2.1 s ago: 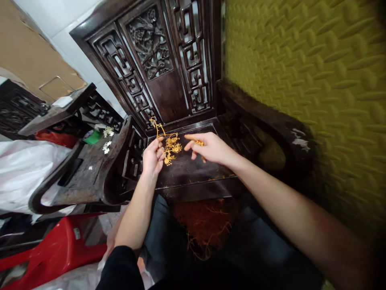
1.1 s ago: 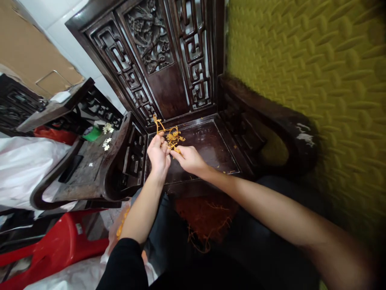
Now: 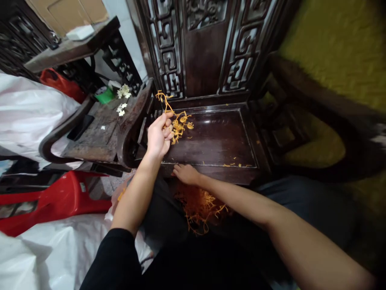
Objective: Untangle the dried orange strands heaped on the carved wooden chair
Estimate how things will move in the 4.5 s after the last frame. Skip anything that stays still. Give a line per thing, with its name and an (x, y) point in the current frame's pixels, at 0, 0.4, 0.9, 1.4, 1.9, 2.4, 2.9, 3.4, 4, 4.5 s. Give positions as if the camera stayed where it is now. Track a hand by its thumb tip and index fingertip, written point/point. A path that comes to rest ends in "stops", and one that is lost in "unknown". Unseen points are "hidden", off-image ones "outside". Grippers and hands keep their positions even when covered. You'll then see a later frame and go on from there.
branching orange sprig: (177, 122) (197, 131) (218, 128) (235, 113) (227, 116) (217, 105) (205, 106) (205, 105) (211, 108) (208, 107)
handful of small orange tufts: (208, 147) (214, 145) (238, 114) (256, 115) hidden hidden hidden (239, 114) (243, 114) (246, 114)
left hand: (167, 113)/(171, 116) (185, 115)/(183, 129) (225, 145)/(215, 147) (241, 122)/(237, 126) (232, 114)/(228, 117) (224, 111)/(221, 116) (204, 100)/(204, 102) (206, 101)/(206, 101) (209, 106)/(211, 107) (203, 108)/(206, 110)
right hand: (174, 174)/(177, 174) (208, 126)/(202, 141) (240, 97)/(239, 109) (252, 88)/(252, 106) (257, 89)/(245, 105) (246, 97)/(238, 116) (287, 80)/(275, 92) (222, 114)/(222, 102) (251, 101)/(249, 101) (229, 115)/(224, 105)

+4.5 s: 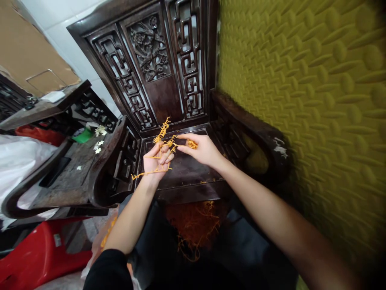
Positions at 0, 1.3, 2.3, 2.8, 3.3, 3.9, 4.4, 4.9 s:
branching orange sprig: (164, 142) (166, 143) (169, 145) (176, 152) (185, 144) (166, 147) (176, 148) (181, 159)
handful of small orange tufts: (192, 144) (207, 138) (212, 134) (196, 147) (207, 133) (205, 138) (197, 145) (204, 134)
left hand: (161, 142)/(162, 145) (166, 150)/(168, 154) (168, 154)/(170, 154) (176, 162)/(181, 157) (177, 156)/(178, 158) (169, 158)/(172, 160) (175, 160)/(179, 161) (176, 168)/(176, 171)
right hand: (178, 147)/(175, 139) (202, 129)/(201, 130) (199, 131)/(195, 126) (186, 146)/(188, 149) (207, 121)/(205, 126) (201, 123)/(203, 125) (184, 140)/(188, 136) (194, 132)/(197, 135)

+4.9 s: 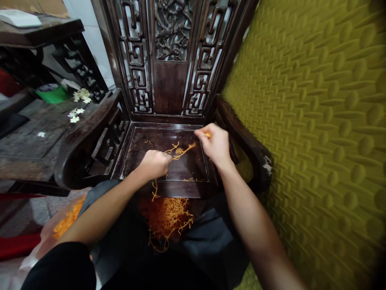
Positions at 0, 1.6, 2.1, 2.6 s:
handful of small orange tufts: (207, 135) hidden (218, 142) hidden
left hand: (167, 161)/(166, 164) (175, 231)/(177, 214) (175, 227)/(175, 223) (190, 173)/(184, 155)

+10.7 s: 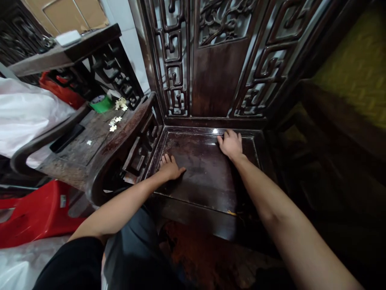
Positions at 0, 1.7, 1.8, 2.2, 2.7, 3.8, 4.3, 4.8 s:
left hand: (185, 168)/(171, 156) (229, 232)/(241, 220) (225, 227)/(237, 222) (251, 254)/(254, 230) (237, 234)/(239, 214) (193, 217)/(215, 206) (183, 207)/(195, 187) (173, 197)/(182, 176)
right hand: (218, 136)/(223, 132) (225, 229)/(223, 215) (240, 241)/(234, 230) (250, 229)/(257, 210) (220, 269)/(219, 243) (199, 240)/(204, 210) (169, 219)/(186, 190) (152, 250)/(148, 204)

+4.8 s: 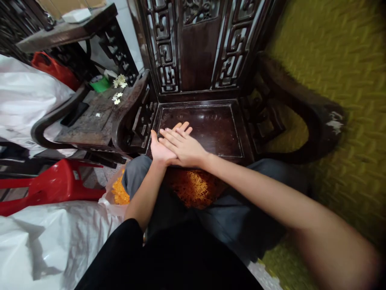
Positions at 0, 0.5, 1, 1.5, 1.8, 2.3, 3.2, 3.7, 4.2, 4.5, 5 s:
left hand: (175, 133)/(180, 123) (173, 141)/(170, 141) (175, 151)/(173, 146) (176, 157)/(174, 150) (179, 156)/(178, 149) (169, 130)/(164, 122) (178, 125)/(174, 120) (174, 112)/(177, 112) (167, 109)/(168, 106) (169, 114)/(169, 112) (180, 113)/(177, 99)
right hand: (166, 163)/(159, 140) (206, 136)/(204, 137) (204, 133)/(205, 130) (223, 134)/(226, 124) (231, 131)/(236, 121) (226, 135)/(230, 124) (216, 128)/(219, 121) (204, 145)/(204, 137) (195, 164)/(192, 149) (212, 155)/(212, 142) (200, 121)/(199, 114)

